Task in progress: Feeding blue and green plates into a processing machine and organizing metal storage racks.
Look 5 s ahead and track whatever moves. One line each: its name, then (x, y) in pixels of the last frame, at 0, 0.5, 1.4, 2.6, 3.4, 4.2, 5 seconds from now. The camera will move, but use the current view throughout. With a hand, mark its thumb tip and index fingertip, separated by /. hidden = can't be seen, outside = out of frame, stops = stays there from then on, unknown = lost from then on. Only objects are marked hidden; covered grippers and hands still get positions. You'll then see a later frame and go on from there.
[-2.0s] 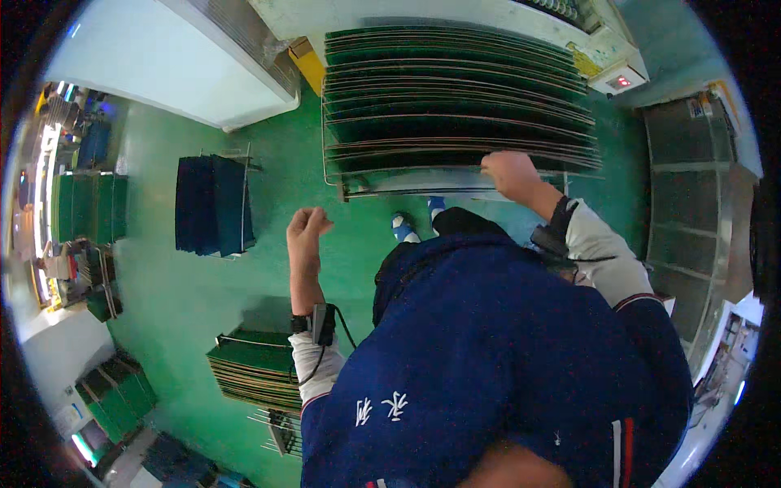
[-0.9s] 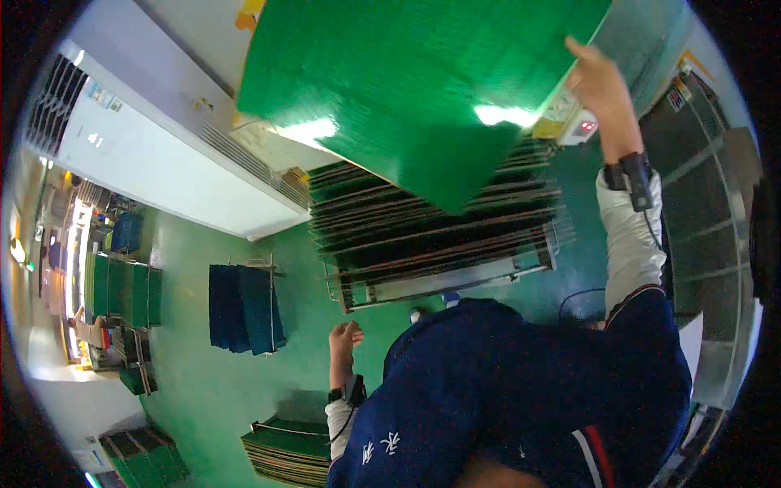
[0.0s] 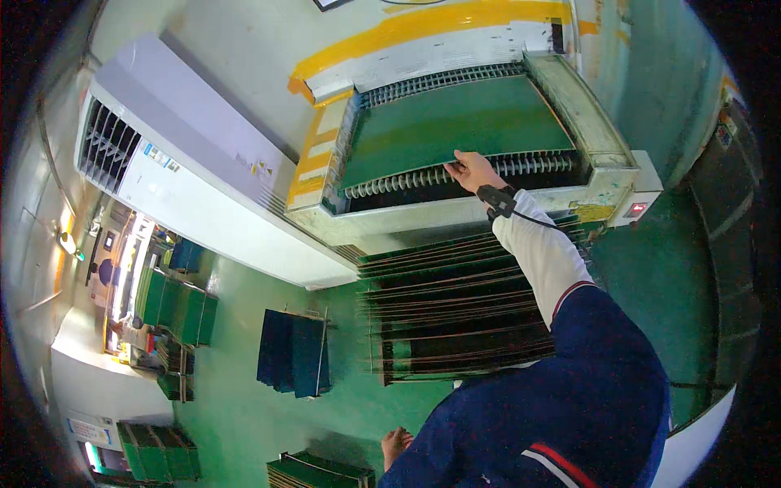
green plate: (454, 128) (451, 118) (444, 105) (471, 146) (471, 146) (471, 146) hidden
green plate: hidden hidden hidden (467, 348) (467, 348) (467, 355) (445, 192)
left hand: (400, 428)/(402, 432) (405, 431)/(408, 433) (416, 438)/(419, 440) (405, 429)/(408, 432) (400, 438)/(403, 441) (400, 440)/(402, 442) (408, 421)/(410, 424)
right hand: (454, 154)/(452, 154) (454, 148)/(456, 140) (458, 141)/(461, 123) (477, 285)/(483, 277) (468, 392)/(466, 381) (473, 375)/(479, 369) (578, 209)/(576, 189)

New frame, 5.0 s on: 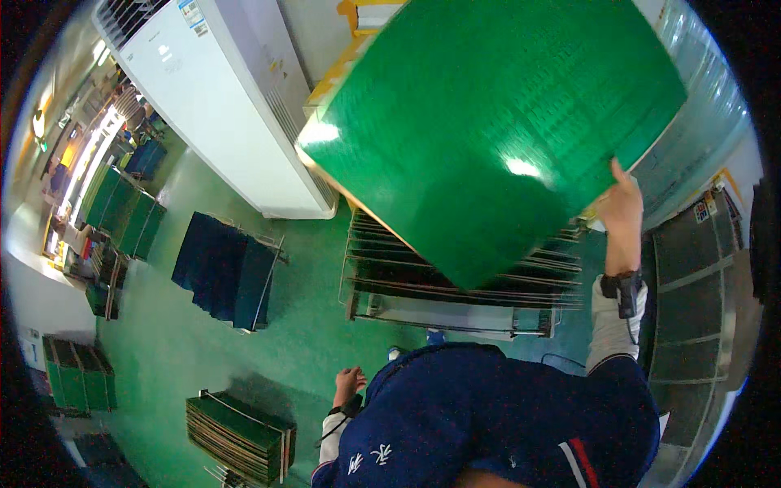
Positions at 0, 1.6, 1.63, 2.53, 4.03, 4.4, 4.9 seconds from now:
green plate: (494, 128) (479, 112) (469, 112) (429, 100) stops
left hand: (358, 366)/(360, 370) (360, 384)/(362, 388) (359, 384)/(363, 389) (309, 388)/(311, 392) (286, 411)/(290, 412) (289, 411)/(293, 412) (294, 413)/(297, 415)
right hand: (599, 180)/(601, 165) (502, 155)/(493, 162) (503, 155)/(495, 162) (385, 216)/(388, 204) (363, 219)/(367, 201) stops

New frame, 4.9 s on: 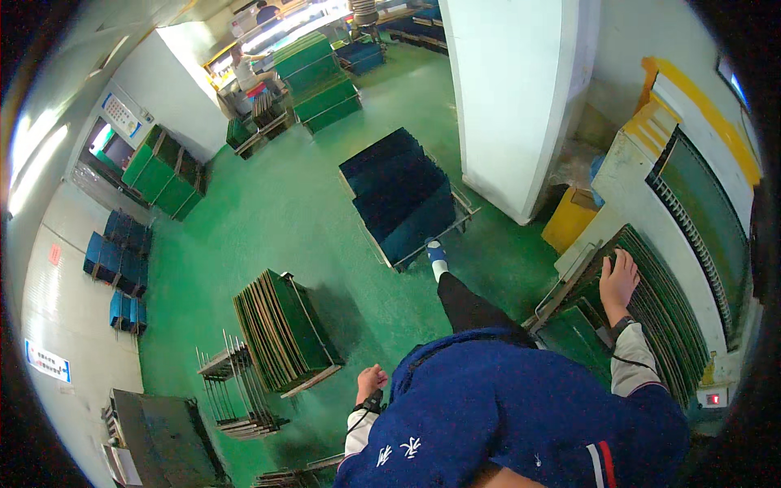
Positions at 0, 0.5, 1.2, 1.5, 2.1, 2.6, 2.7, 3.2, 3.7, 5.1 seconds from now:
left hand: (381, 367)/(381, 370) (384, 365)/(383, 369) (384, 357)/(384, 362) (379, 345)/(380, 350) (374, 366)/(373, 370) (392, 376)/(393, 381) (394, 374)/(394, 379) (392, 360)/(390, 364) (388, 377)/(387, 381) (449, 374)/(446, 377)
right hand: (610, 262)/(620, 253) (610, 263)/(620, 253) (612, 264)/(620, 256) (611, 260)/(620, 252) (611, 252)/(620, 242) (611, 257)/(619, 248) (612, 257)/(620, 248) (612, 259)/(620, 249) (613, 259)/(621, 251) (642, 358)/(647, 347)

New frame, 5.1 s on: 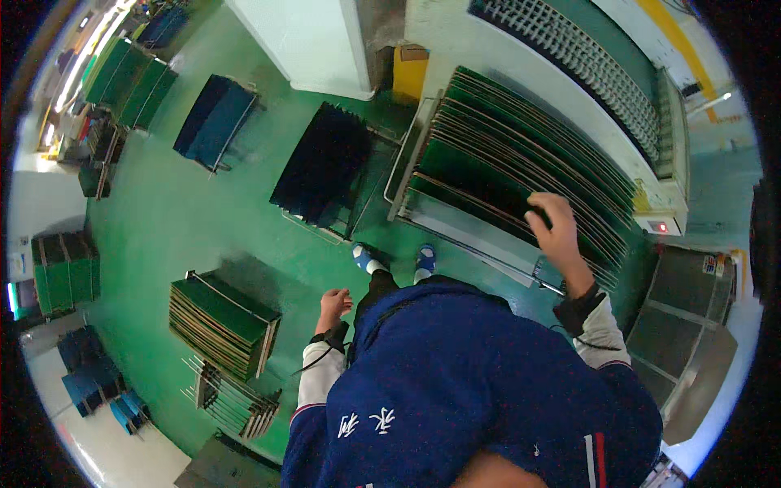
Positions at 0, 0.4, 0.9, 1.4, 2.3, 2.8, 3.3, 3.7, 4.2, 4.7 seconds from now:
green plate: (494, 220) (494, 220) (498, 232) (504, 225) (607, 158) (611, 95) (588, 73) (583, 73) (585, 67) (583, 63)
left hand: (346, 288)/(347, 291) (362, 283)/(361, 285) (362, 284)/(363, 288) (354, 266)/(355, 271) (343, 263)/(342, 268) (338, 268)/(337, 272) (348, 267)/(347, 271) (352, 273)/(349, 277) (354, 279)/(353, 280) (352, 284)/(347, 285)
right hand: (531, 216)/(535, 201) (526, 272)/(528, 245) (524, 255)/(528, 251) (524, 250)/(529, 243) (677, 285)/(681, 264) (650, 196)/(650, 190) (604, 122)/(601, 119) (588, 115)/(580, 119) (589, 106)/(580, 106) (586, 101)/(570, 104)

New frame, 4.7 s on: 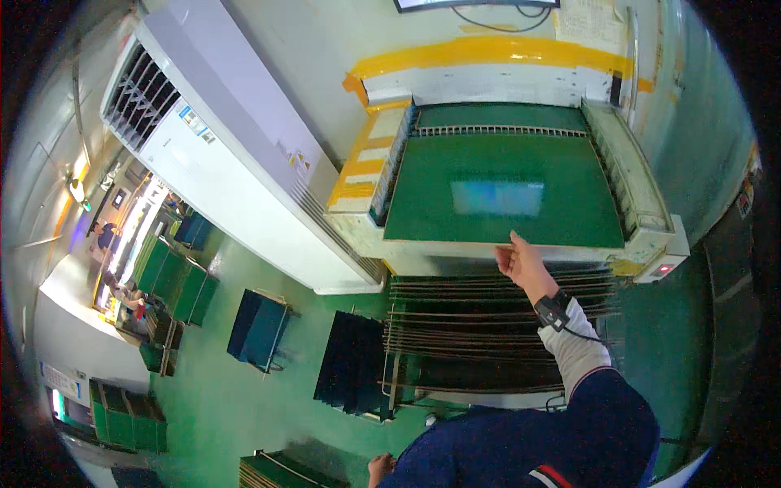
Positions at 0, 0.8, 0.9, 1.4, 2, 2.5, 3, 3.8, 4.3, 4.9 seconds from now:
green plate: (502, 189) (498, 179) (504, 150) stops
green plate: hidden hidden hidden (407, 420) (407, 420) (455, 418) (470, 403) (480, 397) (489, 402) (488, 417)
left hand: (388, 454)/(386, 455) (398, 461)/(404, 468) (403, 466)/(406, 471) (393, 460)/(396, 461) (390, 463)/(389, 461) (379, 467)/(380, 467) (382, 466)/(386, 461) (379, 450)/(382, 445) (381, 455)/(382, 449) (385, 468)/(386, 461)
right hand: (514, 232)/(502, 246) (507, 230)/(498, 241) (501, 234)/(491, 246) (474, 356)/(474, 358) (484, 414)/(484, 401) (498, 403)/(504, 395) (505, 391)/(514, 384) (502, 385)/(511, 379) (498, 394)/(505, 390) (496, 403)/(504, 397)

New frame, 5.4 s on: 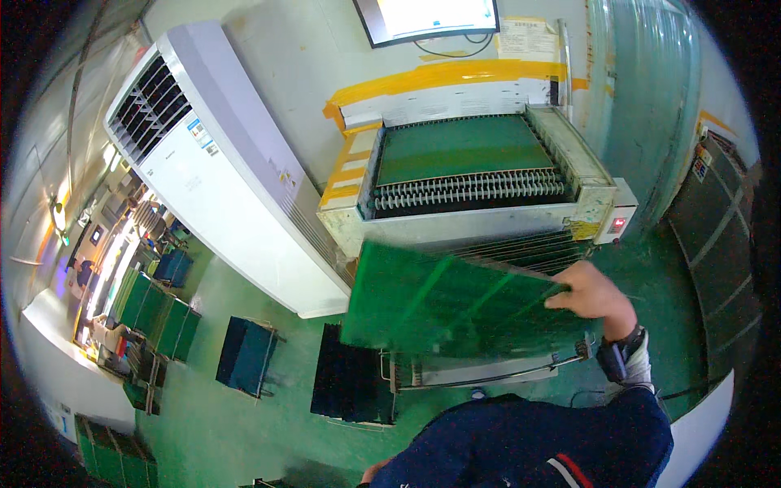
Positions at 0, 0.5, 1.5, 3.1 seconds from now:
green plate: (458, 305) (478, 194) (482, 229) (476, 193)
left hand: (395, 457)/(394, 451) (393, 454)/(390, 447) (406, 459)/(399, 452) (426, 440)/(413, 432)
right hand: (554, 308)/(552, 291) (554, 270)/(554, 250) (515, 284)/(506, 277) (497, 243)/(492, 247)

